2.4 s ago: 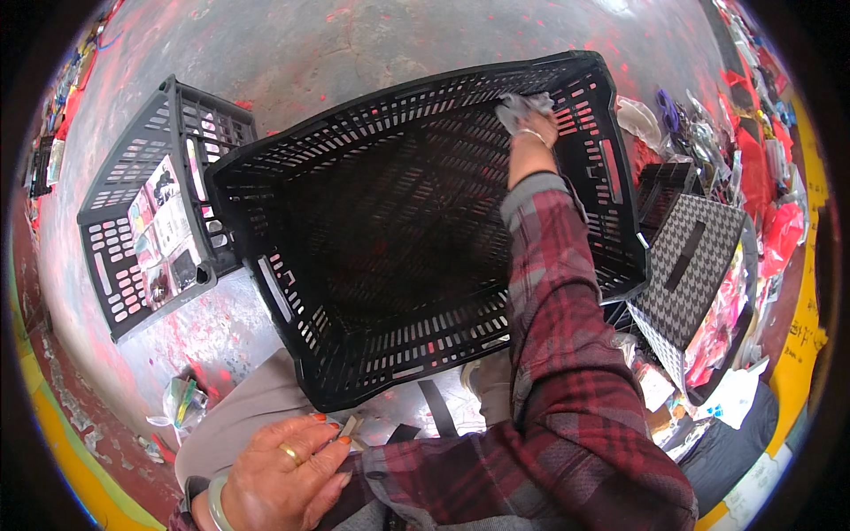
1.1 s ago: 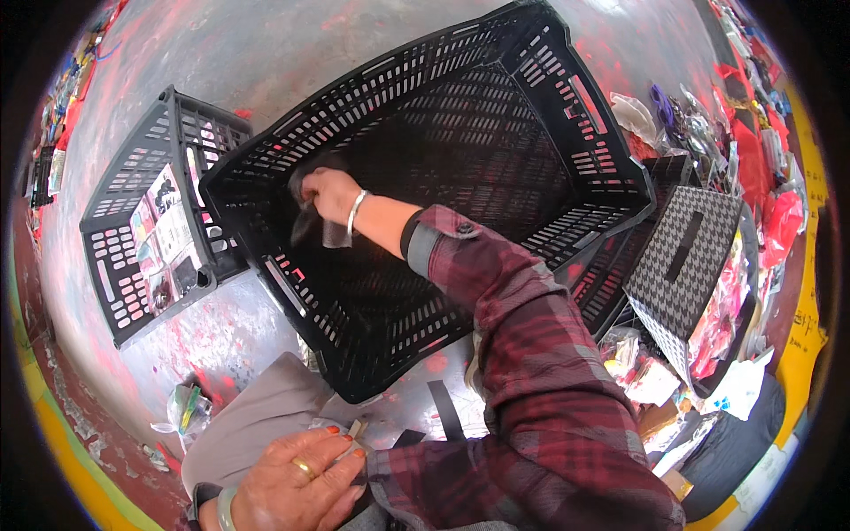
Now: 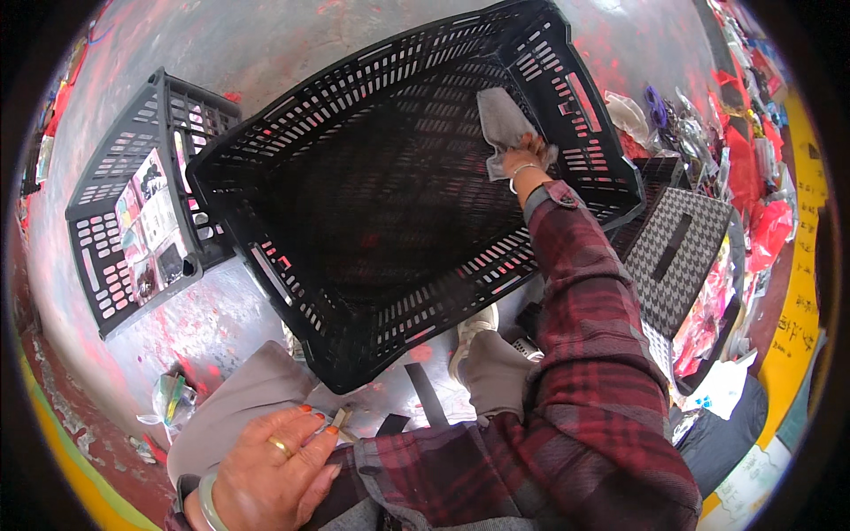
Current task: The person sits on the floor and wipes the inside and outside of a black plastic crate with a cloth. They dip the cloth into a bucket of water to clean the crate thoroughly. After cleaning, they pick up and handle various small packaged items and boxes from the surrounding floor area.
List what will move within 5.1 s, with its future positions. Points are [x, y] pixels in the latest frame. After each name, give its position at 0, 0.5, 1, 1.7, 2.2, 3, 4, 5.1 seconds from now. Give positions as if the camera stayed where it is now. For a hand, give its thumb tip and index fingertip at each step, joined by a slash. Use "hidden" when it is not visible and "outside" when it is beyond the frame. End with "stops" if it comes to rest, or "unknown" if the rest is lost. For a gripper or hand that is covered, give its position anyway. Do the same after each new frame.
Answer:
large black plastic crate: [409, 196] [409, 192] [404, 201] [413, 199] [409, 205] [412, 214] [412, 215] [415, 236]
grey cleaning cloth: [506, 130] [369, 289] [499, 110] [547, 144] [514, 188] [511, 231] [546, 208] [324, 307]
left hand: [333, 477]/[336, 442] [348, 496]/[354, 465] [337, 490]/[341, 458] [334, 477]/[340, 437] [336, 486]/[342, 451] [333, 498]/[338, 458] [330, 508]/[335, 470] [343, 506]/[350, 469]
right hand: [509, 151]/[519, 138] [360, 296]/[359, 285] [523, 113]/[523, 109] [538, 145]/[536, 135] [518, 186]/[521, 188] [518, 231]/[516, 228] [557, 208]/[554, 202] [342, 332]/[339, 326]

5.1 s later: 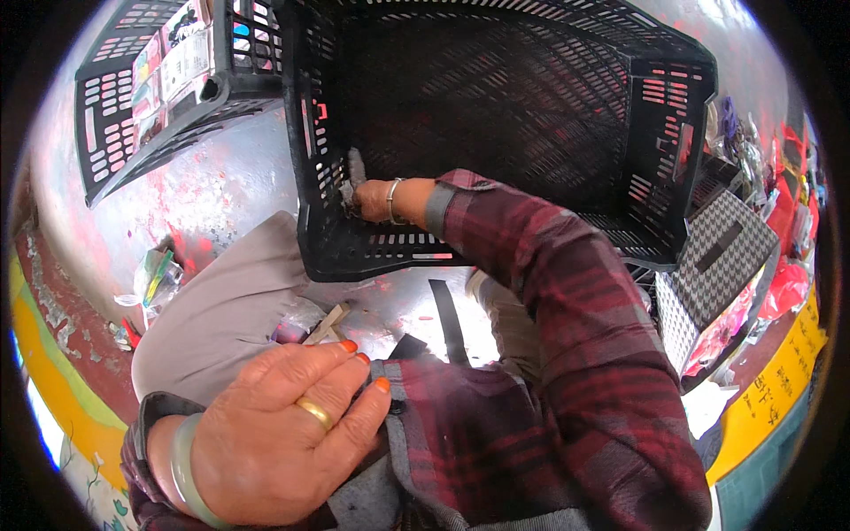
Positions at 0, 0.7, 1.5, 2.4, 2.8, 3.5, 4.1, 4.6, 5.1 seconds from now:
large black plastic crate: [485, 133] [484, 133] [480, 135] [478, 130] [485, 128] [549, 128] stops
grey cleaning cloth: [353, 183] [454, 202] [594, 79] [594, 120] [573, 158] [522, 451] [432, 519] [524, 530] [475, 524]
left hand: [351, 439]/[383, 391] [350, 439]/[375, 401] [361, 393]/[386, 340] [338, 396]/[361, 350] [320, 441]/[340, 413] [469, 471]/[532, 480] [421, 519]/[453, 520] outside [485, 488]/[509, 484]
right hand: [367, 215]/[364, 209] [461, 190]/[458, 186] [602, 82]/[616, 70] [602, 142]/[618, 135] [565, 176]/[566, 166] [518, 461]/[544, 448] outside/[497, 517] outside/[558, 528] outside/[522, 527]

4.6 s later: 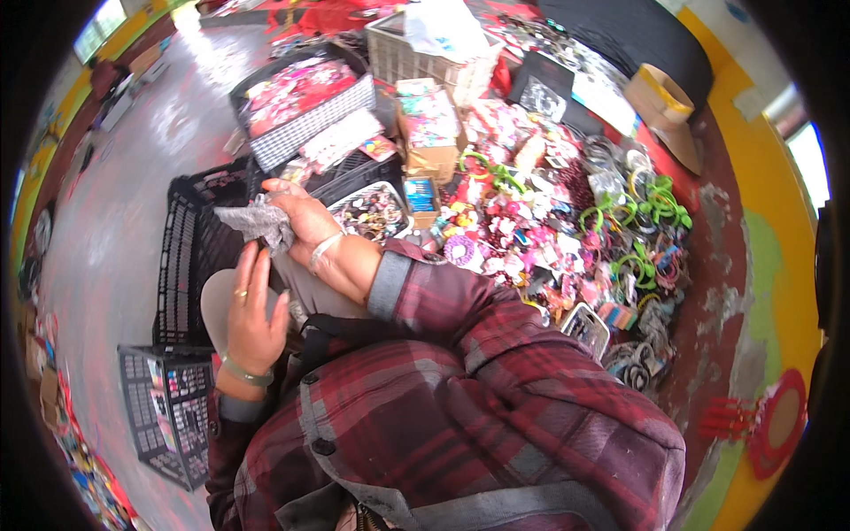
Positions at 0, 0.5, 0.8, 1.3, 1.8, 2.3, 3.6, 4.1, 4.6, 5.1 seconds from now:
grey cleaning cloth: [259, 223] [241, 278] [238, 277] [287, 247] [355, 248] [575, 239] [490, 268] [497, 278] [582, 275] [635, 306]
left hand: [280, 296]/[263, 250] [222, 278]/[223, 262] [201, 282]/[206, 265] [246, 240]/[256, 226] [270, 224]/[281, 213] [269, 245]/[280, 232] [265, 238]/[273, 227] [276, 231]/[286, 219] [325, 219]/[335, 212] [362, 236]/[371, 230]
right hand: [268, 199]/[268, 183] [236, 246]/[227, 239] [227, 241]/[222, 247] [279, 234]/[276, 229] [350, 228]/[342, 210] [607, 203]/[589, 185] [505, 225]/[495, 216] [511, 236]/[502, 231] [609, 245]/[596, 234] [667, 300]/[655, 286]

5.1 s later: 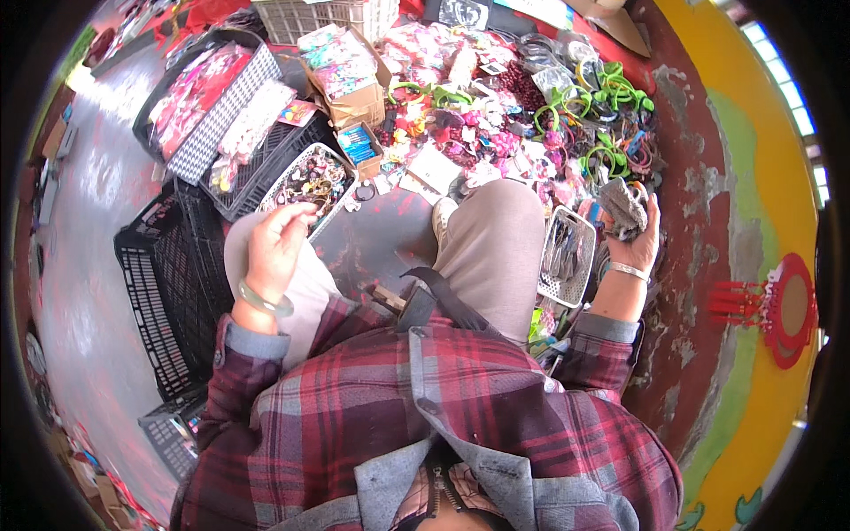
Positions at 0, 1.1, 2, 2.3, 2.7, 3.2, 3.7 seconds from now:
grey cleaning cloth: [623, 208] [423, 173] [491, 151] [461, 169] [423, 166] [440, 133] [440, 176]
packet of pastel hair clips with white backing: [433, 170] [422, 186] [421, 95] [392, 107] [379, 123] [373, 59] [392, 85]
left hand: [301, 220]/[310, 209] [344, 111]/[358, 107] [404, 100]/[411, 99] [371, 111]/[379, 110] [353, 120]/[365, 112] [347, 101]/[352, 91] [342, 97]/[353, 91]
right hand: [657, 198]/[640, 184] [436, 171]/[437, 166] [506, 113]/[511, 85] [466, 114]/[458, 115] [420, 120]/[420, 124] [450, 106]/[466, 92] [422, 141]/[403, 109]

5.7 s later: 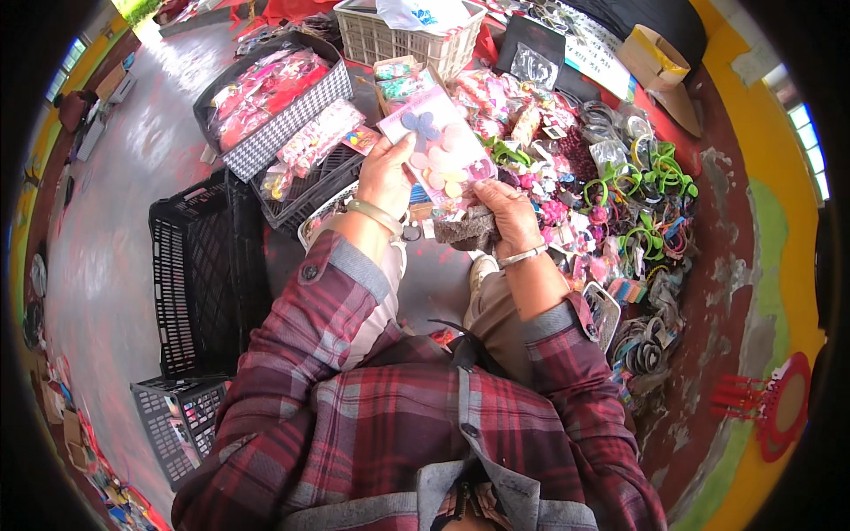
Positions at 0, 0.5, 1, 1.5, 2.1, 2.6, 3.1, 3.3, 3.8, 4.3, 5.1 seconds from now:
grey cleaning cloth: [465, 228] [508, 180] [508, 228] [577, 225] [561, 509] hidden hidden hidden hidden hidden hidden
packet of pastel hair clips with white backing: [437, 149] [454, 159] [453, 143] [541, 206] [547, 206] [572, 246] [578, 282] [578, 286] [583, 299] [580, 299] [581, 307]
clear bag of blue items: hidden hidden hidden hidden [451, 475] [451, 475] [457, 472] [454, 470] [456, 497] [454, 500] [459, 508]
left hand: [411, 131]/[420, 119] [437, 135]/[459, 148] [450, 143]/[463, 132] [538, 196]/[549, 188] [547, 200]/[552, 204] [574, 242]/[579, 246] [582, 277]/[586, 280] [582, 281]/[586, 284] [586, 293]/[589, 296] [586, 297]/[588, 298] [585, 305]/[589, 304]
right hand: [477, 187]/[469, 186] [497, 197]/[492, 185] [538, 188]/[529, 187] [611, 231]/[601, 212] [588, 496]/[584, 488] [402, 508]/[394, 507] [450, 493]/[442, 482] [446, 492]/[441, 482] [484, 520]/[482, 527] [437, 486]/[419, 473] [443, 492]/[440, 483]

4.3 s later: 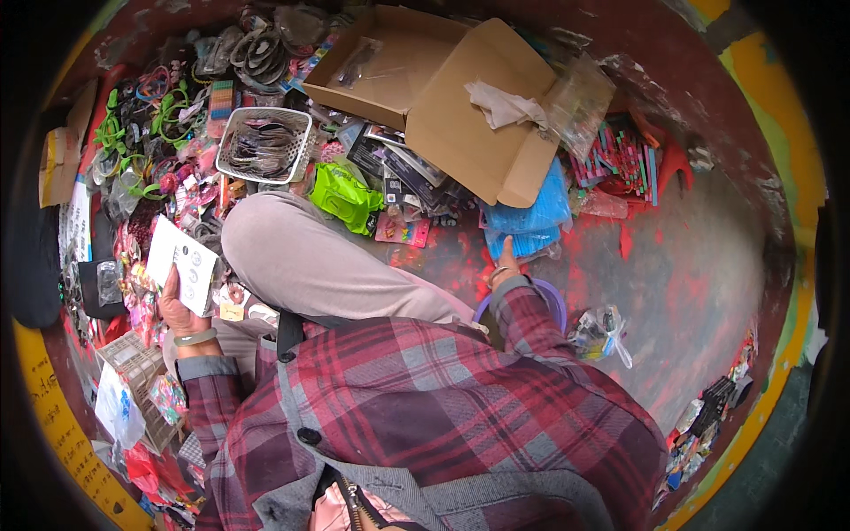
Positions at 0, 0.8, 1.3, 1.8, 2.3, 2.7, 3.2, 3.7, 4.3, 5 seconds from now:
packet of pastel hair clips with white backing: [182, 265] [185, 263] [148, 275] [147, 299] [150, 284] [152, 280] [152, 287] [154, 293] [154, 311] [158, 308]
clear bag of blue items: [529, 216] [543, 203] [519, 196] stops
open shallow cardboard box: [441, 100] [441, 100] [442, 92] [440, 70] [470, 10] [576, 3] [591, 87] [578, 85] [568, 82] [568, 82]
bunch of flat plastic packets: hidden hidden hidden hidden [449, 142] [449, 142] [449, 142] [449, 142] [436, 131] [447, 89]
left hand: [175, 267]/[181, 249] [178, 267]/[183, 249] [141, 283]/[143, 265] [142, 303]/[144, 286] [143, 291]/[145, 272] [146, 286]/[148, 269] [148, 289]/[151, 272] [148, 295]/[151, 280] [147, 314]/[151, 300] [151, 317]/[152, 304]
right hand: [511, 241]/[500, 261] [521, 228]/[513, 230] [385, 113]/[389, 135] [413, 91]/[413, 90] [518, 51]/[520, 51] [630, 59]/[626, 63] [625, 122]/[626, 127] [558, 111]/[552, 117] [465, 100]/[464, 101] [481, 96]/[480, 94]

